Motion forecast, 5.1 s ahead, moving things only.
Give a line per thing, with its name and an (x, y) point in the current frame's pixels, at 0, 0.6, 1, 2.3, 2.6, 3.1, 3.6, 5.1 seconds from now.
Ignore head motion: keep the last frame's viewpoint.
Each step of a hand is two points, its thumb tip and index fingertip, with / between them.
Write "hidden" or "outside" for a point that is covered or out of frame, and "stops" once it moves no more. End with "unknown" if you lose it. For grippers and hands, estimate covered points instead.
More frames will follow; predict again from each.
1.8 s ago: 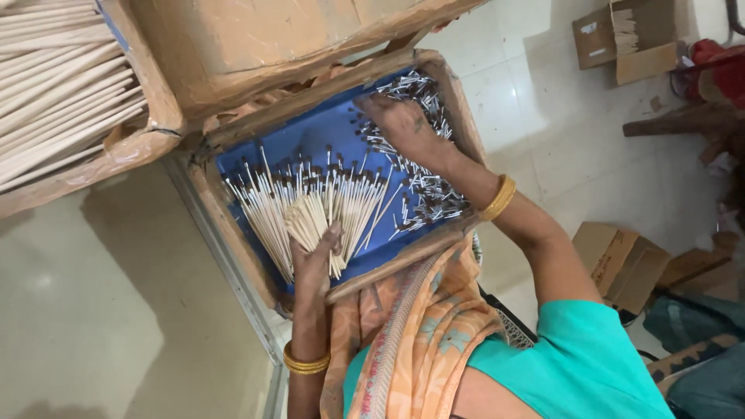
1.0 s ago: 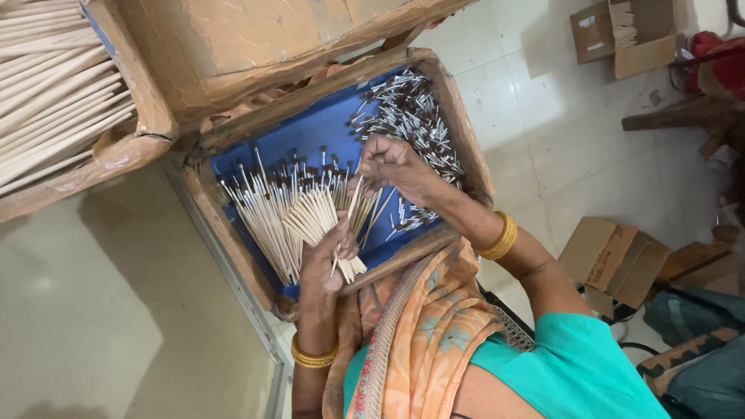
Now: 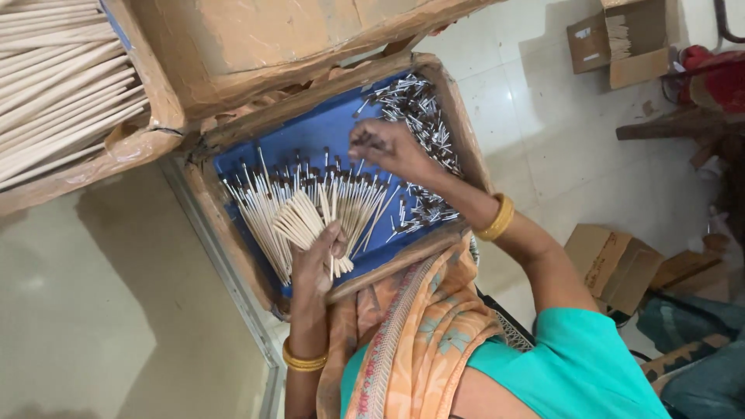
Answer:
bundle of wooden brush handles: (306, 227) (316, 230) (345, 240) (334, 241) (308, 247) (302, 230) (340, 239) (327, 228)
brush head with metal ferrule: (359, 151) (362, 181) (356, 185) hidden hidden hidden hidden hidden
brush head with metal ferrule: hidden hidden hidden hidden hidden (348, 167) (356, 183) hidden
left hand: (333, 226)/(334, 221) (344, 231)/(341, 221) (348, 239)/(338, 225) (343, 240)/(336, 227) (325, 247)/(320, 241) (330, 230)/(328, 219) (344, 235)/(335, 219) (333, 246)/(317, 234)
right hand: (354, 150)/(352, 142) (365, 169)/(366, 173) (355, 175)/(361, 180) (354, 182)/(357, 185) (366, 133)/(362, 121) (354, 157)/(350, 158) (360, 176)/(358, 177) (380, 183)/(378, 182)

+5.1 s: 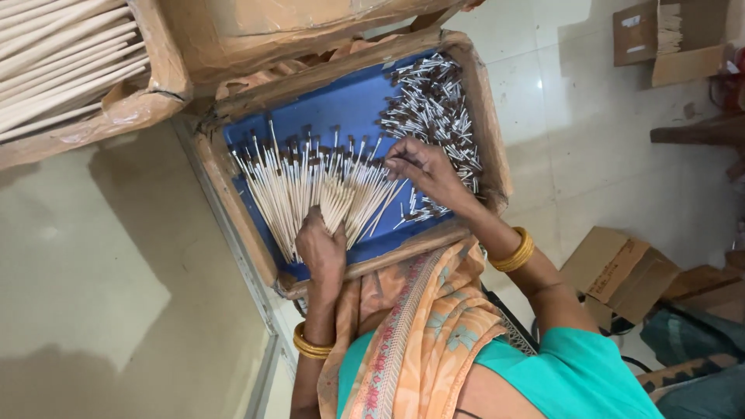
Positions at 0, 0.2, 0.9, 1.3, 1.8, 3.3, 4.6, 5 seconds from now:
bundle of wooden brush handles: (334, 206) (329, 209) (319, 215) (358, 228) (359, 208) (323, 206) stops
left hand: (339, 225)/(323, 212) (337, 224)/(323, 206) (352, 221)/(348, 205) (353, 221)/(349, 204) (355, 222)/(350, 199) (355, 215)/(357, 207) (348, 210)/(348, 202) (352, 211)/(351, 202)
right hand: (392, 164)/(391, 163) (399, 151)/(397, 155) (389, 148)/(387, 151) (374, 154)/(377, 158) (392, 111)/(376, 96) (374, 166)/(374, 171) (374, 149)/(372, 150) (375, 159)/(380, 161)

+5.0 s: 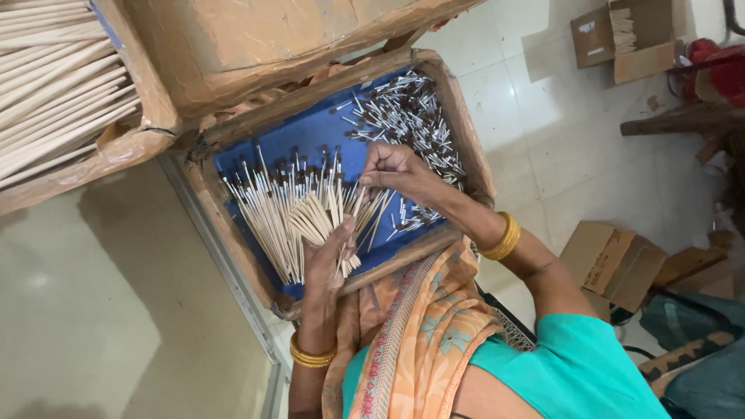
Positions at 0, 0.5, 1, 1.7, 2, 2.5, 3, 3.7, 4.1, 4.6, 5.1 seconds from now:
bundle of wooden brush handles: (319, 225) (311, 240) (303, 232) (352, 244) (316, 245) (301, 231) (311, 231) (302, 233) (312, 228) (331, 239) (295, 233)
brush head with metal ferrule: hidden hidden (353, 176) (362, 189) hidden hidden hidden hidden hidden hidden hidden
brush head with metal ferrule: hidden hidden hidden hidden hidden (364, 147) (357, 188) hidden hidden hidden hidden
left hand: (349, 226)/(347, 218) (330, 238)/(324, 232) (336, 231)/(337, 220) (352, 235)/(346, 222) (333, 246)/(327, 235) (326, 234)/(325, 224) (342, 234)/(338, 224) (322, 236)/(313, 226) (338, 231)/(340, 219) (335, 240)/(330, 230) (321, 234)/(322, 229)
right hand: (366, 175)/(371, 177) (349, 134)/(349, 125) (356, 166)/(354, 171) (361, 186)/(363, 190) (364, 154)/(365, 150) (363, 147)/(364, 141) (359, 179)/(361, 181) (362, 137)/(351, 128) (359, 168)/(358, 171) (348, 171)/(352, 173) (340, 152)/(343, 146)

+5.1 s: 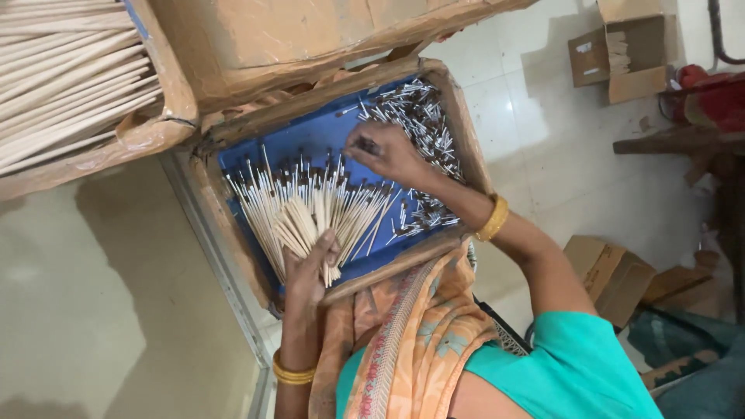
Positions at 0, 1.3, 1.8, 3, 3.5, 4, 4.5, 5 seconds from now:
bundle of wooden brush handles: (302, 230) (299, 233) (311, 231) (303, 231) (312, 228) (312, 243) (308, 233) (314, 229)
brush head with metal ferrule: hidden (349, 160) (359, 195) hidden hidden hidden hidden hidden
brush head with metal ferrule: hidden hidden hidden (373, 147) (364, 185) hidden hidden hidden
brush head with metal ferrule: hidden hidden hidden hidden hidden hidden (355, 183) (370, 186)
left hand: (327, 232)/(328, 228) (331, 235)/(333, 231) (346, 238)/(344, 228) (332, 232)/(322, 216) (345, 236)/(348, 222) (333, 245)/(331, 234) (339, 238)/(338, 230) (343, 238)/(345, 229)
right hand: (351, 153)/(353, 147) (353, 158)/(355, 156) (361, 184)/(363, 188) (372, 156)/(368, 147) (367, 180)/(367, 182) (378, 163)/(376, 148) (360, 178)/(360, 180) (370, 177)/(370, 181)

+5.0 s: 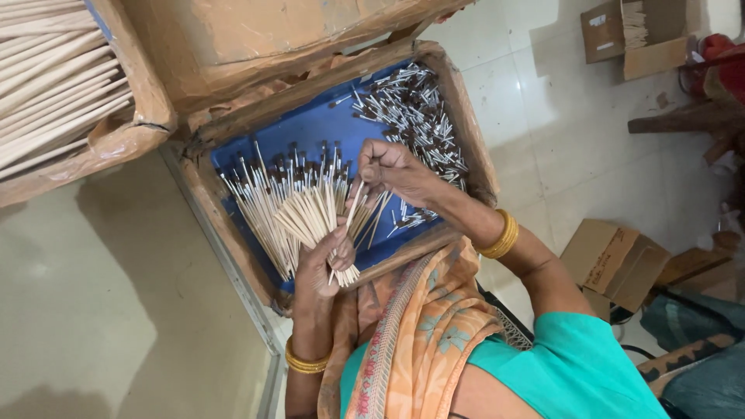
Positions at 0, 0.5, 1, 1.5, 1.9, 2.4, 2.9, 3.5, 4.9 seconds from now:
bundle of wooden brush handles: (311, 222) (327, 238) (292, 231) (298, 235) (328, 236) (289, 238) (297, 228) (341, 237) (307, 228)
brush head with metal ferrule: hidden hidden (331, 151) (344, 187) hidden hidden hidden hidden hidden
left hand: (340, 230)/(343, 221) (329, 240)/(326, 228) (319, 233)/(322, 227) (334, 238)/(332, 227) (329, 239)/(325, 227) (312, 237)/(305, 224) (328, 233)/(332, 219) (340, 237)/(334, 218) (341, 225)/(340, 214)
right hand: (365, 168)/(365, 171) (344, 158)/(346, 161) (334, 151)/(334, 146) (349, 175)/(348, 178) (344, 165)/(349, 166) (343, 119)/(346, 114) (349, 176)/(352, 179) stops

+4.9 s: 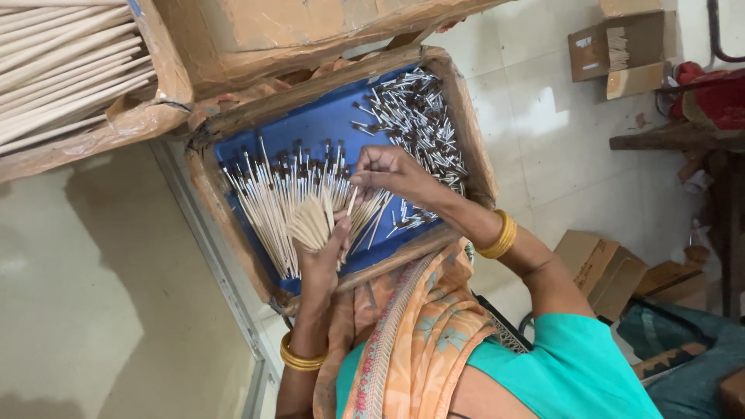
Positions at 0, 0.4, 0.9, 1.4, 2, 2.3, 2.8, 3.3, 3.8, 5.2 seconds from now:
bundle of wooden brush handles: (312, 225) (299, 231) (303, 237) (297, 233) (298, 228) (306, 228) (329, 237) (293, 234) (305, 231) (325, 239)
brush head with metal ferrule: hidden hidden hidden hidden (349, 172) (357, 185) hidden hidden hidden hidden
brush head with metal ferrule: hidden hidden hidden hidden hidden hidden hidden (338, 162) (350, 191) hidden
left hand: (346, 223)/(344, 212) (334, 231)/(334, 225) (320, 237)/(315, 228) (314, 230)/(316, 222) (328, 230)/(329, 218) (337, 235)/(338, 223) (336, 242)/(333, 229) (319, 235)/(321, 226) (339, 233)/(337, 220) (339, 241)/(336, 229)
right hand: (358, 177)/(360, 180) (347, 183)/(349, 185) (363, 131)/(360, 128) (364, 127)/(358, 125) (350, 163)/(349, 164) (358, 176)/(359, 178) (354, 187)/(357, 187) (344, 160)/(344, 158) (353, 182)/(357, 184) (352, 183)/(354, 188)

